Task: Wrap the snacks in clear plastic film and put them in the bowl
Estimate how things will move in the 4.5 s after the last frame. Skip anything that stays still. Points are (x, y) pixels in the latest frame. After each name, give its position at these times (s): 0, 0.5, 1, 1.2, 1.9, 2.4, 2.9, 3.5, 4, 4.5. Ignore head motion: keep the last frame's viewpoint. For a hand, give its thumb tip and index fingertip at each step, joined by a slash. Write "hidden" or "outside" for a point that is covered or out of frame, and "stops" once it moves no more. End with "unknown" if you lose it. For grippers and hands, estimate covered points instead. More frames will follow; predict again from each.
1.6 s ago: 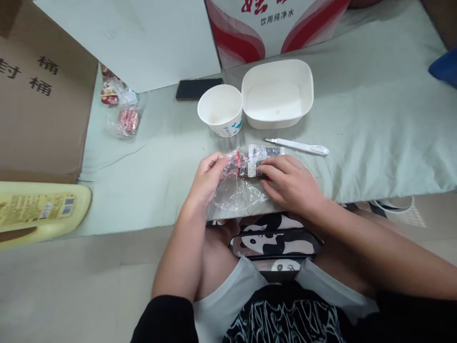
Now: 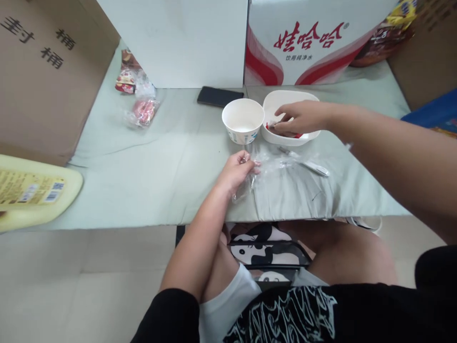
clear plastic film: (275, 173) (265, 178) (274, 194) (269, 189) (279, 192) (276, 197) (283, 199) (275, 179) (287, 171) (270, 173)
left hand: (256, 164)/(245, 163) (253, 164)/(241, 163) (257, 175)/(251, 167) (248, 163)/(247, 158) (250, 203)/(249, 207) (251, 213)/(249, 216) (250, 208)/(247, 211) (256, 186)/(254, 189) (259, 174)/(254, 181) (236, 166)/(235, 171)
right hand: (271, 128)/(275, 118) (288, 207)/(274, 194) (306, 211)/(299, 215) (311, 213)/(298, 214) (316, 204)/(300, 197) (296, 197)/(295, 183) (335, 197)/(324, 172) (303, 199)/(292, 198) (325, 163)/(317, 169) (318, 171)/(324, 156)

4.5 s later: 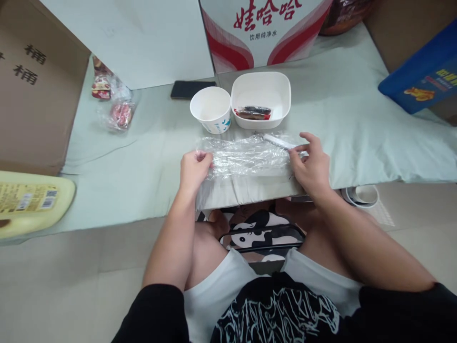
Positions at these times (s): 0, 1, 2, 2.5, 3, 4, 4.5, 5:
clear plastic film: (244, 159) (264, 178) (240, 176) (244, 166) (241, 166) (242, 159) (250, 176) (247, 165)
left hand: (210, 156)/(211, 161) (229, 167)/(228, 154) (234, 154)/(236, 153) (223, 150)/(221, 153) (228, 156)/(217, 144) (221, 150)/(220, 145) (237, 168)/(234, 148) (245, 169)/(244, 153)
right hand: (290, 151)/(296, 136) (270, 174)/(271, 151) (243, 155)/(256, 156) (257, 150)/(261, 156) (264, 139)/(261, 123) (257, 147)/(255, 144) (253, 166)/(249, 154) (245, 166)/(236, 163)

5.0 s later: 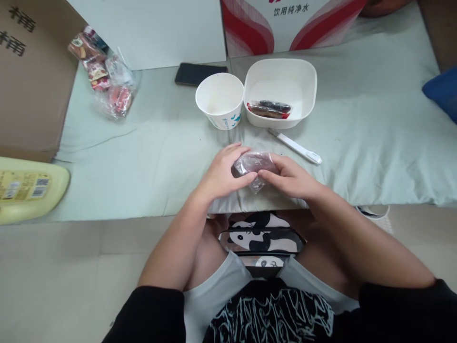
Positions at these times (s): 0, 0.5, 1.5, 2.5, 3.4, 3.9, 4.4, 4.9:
clear plastic film: (255, 168) (254, 164) hidden (223, 113) stops
pink snack packets: (121, 100) (121, 100) hidden hidden (238, 176) (248, 178) (253, 172) (232, 153)
clear plastic film: (116, 102) (116, 102) hidden hidden (239, 177) (246, 183) (253, 176) (232, 152)
white utility knife: (296, 147) (296, 147) (296, 147) (296, 147) (296, 147) (296, 147) (296, 147) (287, 157)
right hand: (255, 174)/(244, 168) (259, 160)/(261, 159) (273, 149)/(270, 152) (242, 168)/(243, 173) (243, 186)/(240, 189) (244, 176)/(244, 157) (260, 169)/(257, 150) (281, 160)/(276, 157)

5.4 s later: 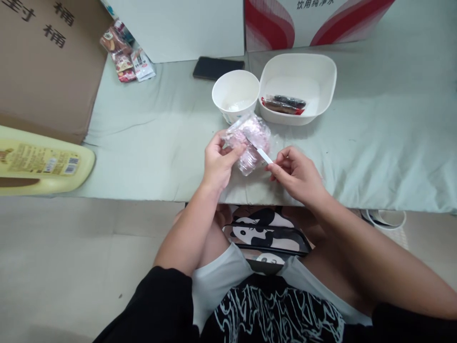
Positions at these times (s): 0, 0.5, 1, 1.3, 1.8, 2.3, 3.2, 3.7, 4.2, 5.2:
pink snack packets: (248, 143) (250, 146) (260, 155) (261, 159) (260, 160) (260, 160) (264, 156) (268, 148) (328, 51) (286, 91)
clear plastic film: (248, 143) (250, 147) (263, 158) (266, 158) (262, 156) (251, 164) (252, 166) (251, 163) (275, 166) (258, 156)
white utility knife: (270, 161) (295, 150) (302, 151) stops
left hand: (246, 146)/(233, 136) (250, 147)/(232, 129) (255, 158)/(244, 136) (217, 136)/(211, 134) (238, 155)/(233, 150) (222, 143)/(216, 146) (239, 152)/(231, 150) (240, 156)/(235, 129) (235, 157)/(238, 135) (236, 152)/(234, 133)
right hand: (262, 166)/(277, 166) (295, 153)/(293, 149) (290, 171)/(279, 167) (326, 154)/(312, 155) (283, 171)/(279, 176) (277, 186)/(262, 177) (266, 163)/(260, 152) (269, 159)/(261, 143) (315, 88)/(310, 83) (270, 178)/(266, 160)

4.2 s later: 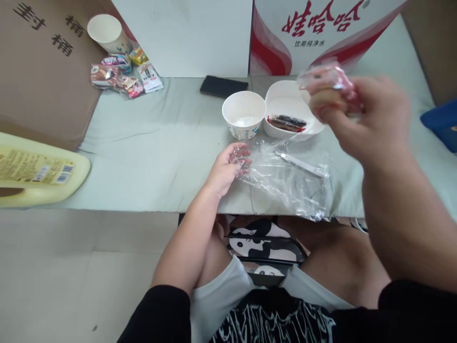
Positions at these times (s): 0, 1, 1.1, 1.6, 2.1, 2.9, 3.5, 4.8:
pink snack packets: (328, 84) (287, 111) stops
clear plastic film: (282, 177) (266, 167) (262, 169) (255, 178) (261, 174) (270, 171) (273, 173) (266, 203)
left hand: (244, 168)/(247, 147) (245, 163)/(243, 146) (243, 161)/(238, 145) (233, 176)/(221, 154) (244, 182)/(238, 183) (234, 162)/(222, 166) (237, 160)/(228, 161) (251, 178)/(250, 153)
right hand: (319, 112)/(315, 107) (280, 189)/(276, 172) (272, 200)/(268, 181) (287, 186)/(287, 190) (282, 191)/(283, 167) (310, 171)/(306, 174) (327, 159)/(322, 163) (273, 210)/(280, 171)

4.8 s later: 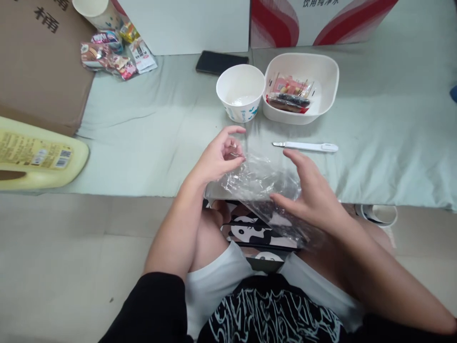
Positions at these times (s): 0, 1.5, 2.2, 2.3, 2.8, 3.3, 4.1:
clear plastic film: (263, 188) (268, 163) (269, 156) (270, 156) (271, 157) (271, 154) (274, 157)
left hand: (247, 161)/(246, 134) (251, 134)/(250, 149) (263, 151)/(262, 141) (265, 153)/(263, 151) (253, 147)/(252, 143) (259, 146)/(246, 124) (278, 158)/(275, 156)
right hand: (270, 195)/(278, 153) (280, 157)/(276, 150) (282, 148)/(290, 126) (287, 146)/(291, 126) (289, 150)/(285, 147) (285, 155)/(289, 150) (275, 159)/(277, 152)

